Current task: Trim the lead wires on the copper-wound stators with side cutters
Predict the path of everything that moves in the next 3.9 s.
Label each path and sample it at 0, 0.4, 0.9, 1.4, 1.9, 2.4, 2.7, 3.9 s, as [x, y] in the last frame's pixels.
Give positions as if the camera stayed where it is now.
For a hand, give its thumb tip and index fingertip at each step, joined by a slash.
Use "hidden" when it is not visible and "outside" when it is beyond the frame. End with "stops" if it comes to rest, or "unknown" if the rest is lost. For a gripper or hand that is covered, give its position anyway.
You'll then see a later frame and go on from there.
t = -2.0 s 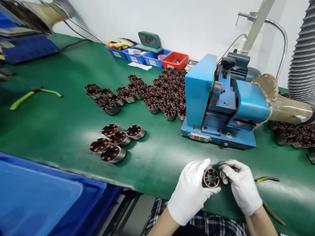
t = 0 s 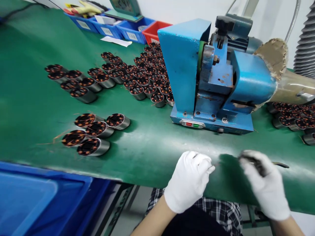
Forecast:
yellow-handled side cutters: [279, 165] [279, 165] [279, 165] [279, 165] [279, 165] [279, 165] [279, 165] [260, 203]
copper-wound stator: [200, 168] [198, 167] [205, 176] [219, 210] [217, 190] [213, 194] [208, 177] hidden
left hand: [209, 168]/[211, 171] [204, 177]/[205, 152] [213, 182]/[211, 158] [207, 201]/[232, 192] [214, 195]/[224, 170] [210, 196]/[226, 189] [208, 177]/[223, 170] [222, 182]/[228, 188]
right hand: [238, 161]/[236, 159] [213, 167]/[206, 163] [222, 175]/[216, 178] [229, 184]/[230, 198] [233, 183]/[230, 186] [230, 180]/[229, 191] [224, 167]/[217, 178] [250, 205]/[243, 198]

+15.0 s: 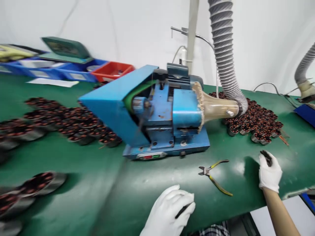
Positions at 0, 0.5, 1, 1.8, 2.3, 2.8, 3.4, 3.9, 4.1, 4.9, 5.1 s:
copper-wound stator: outside outside [59, 234] [178, 198] [178, 202] [179, 203] [181, 206] [180, 209] [179, 210] [177, 215] [177, 228]
left hand: [189, 207]/[194, 203] outside outside [183, 204]/[168, 177] [181, 211]/[170, 182] [182, 213]/[174, 189] [198, 235]/[180, 179] [183, 207]/[186, 210] [183, 205]/[186, 210] [183, 222]/[181, 201] outside/[179, 219]
right hand: [260, 155]/[262, 151] [175, 216]/[172, 211] [183, 205]/[180, 201] [175, 188]/[176, 191] [186, 193]/[187, 181] [192, 185]/[190, 189] [188, 217]/[179, 194] [199, 191]/[203, 203] [213, 184]/[212, 185] [194, 203]/[187, 212] [190, 210]/[194, 225]

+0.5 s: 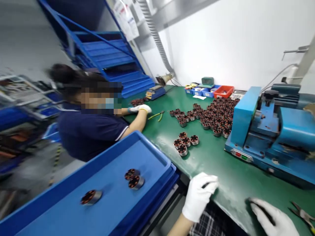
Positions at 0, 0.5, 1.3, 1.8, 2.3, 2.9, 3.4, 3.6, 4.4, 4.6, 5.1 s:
copper-wound stator: [183, 151] [196, 160] [257, 199] [256, 202] [257, 204] [260, 207] [259, 208] [259, 208] [256, 210] [261, 216] [264, 213]
left hand: [215, 181]/[218, 183] [203, 161]/[201, 161] [263, 208]/[255, 172] [260, 212]/[256, 177] [261, 213]/[258, 187] outside/[267, 182] [266, 208]/[268, 215] [266, 207]/[268, 214] [266, 219]/[268, 200] [264, 222]/[275, 204] [265, 219]/[277, 197]
right hand: [253, 210]/[248, 205] [263, 208]/[257, 204] [261, 186]/[260, 189] [272, 199]/[273, 192] [278, 200]/[274, 203] [266, 224]/[259, 196] [287, 213]/[290, 230] outside [284, 214]/[273, 215] [283, 212]/[285, 229] [289, 220]/[280, 212]

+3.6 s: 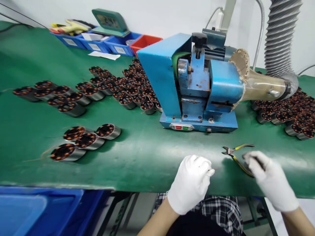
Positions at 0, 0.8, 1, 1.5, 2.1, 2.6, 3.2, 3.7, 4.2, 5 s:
yellow-handled side cutters: [236, 155] [236, 155] [236, 155] [236, 155] [236, 155] [236, 155] [250, 163] [229, 189] [228, 185] [235, 160]
copper-wound stator: [203, 175] [203, 179] [207, 191] [208, 187] [201, 182] [198, 173] hidden hidden hidden [198, 176]
left hand: [208, 171]/[210, 176] [208, 183]/[208, 167] [206, 194]/[212, 178] [207, 190]/[214, 169] [206, 191]/[215, 185] [203, 183]/[203, 167] [209, 178]/[215, 179] [211, 177]/[215, 179] [210, 177]/[215, 180] [215, 194]/[206, 165]
right hand: [239, 161]/[237, 162] [220, 172]/[213, 176] [219, 175]/[222, 187] [224, 178]/[217, 176] [217, 169]/[213, 175] [235, 164]/[228, 167] [245, 165]/[245, 157] [227, 198]/[225, 203] [222, 190]/[225, 200] [234, 163]/[236, 152]

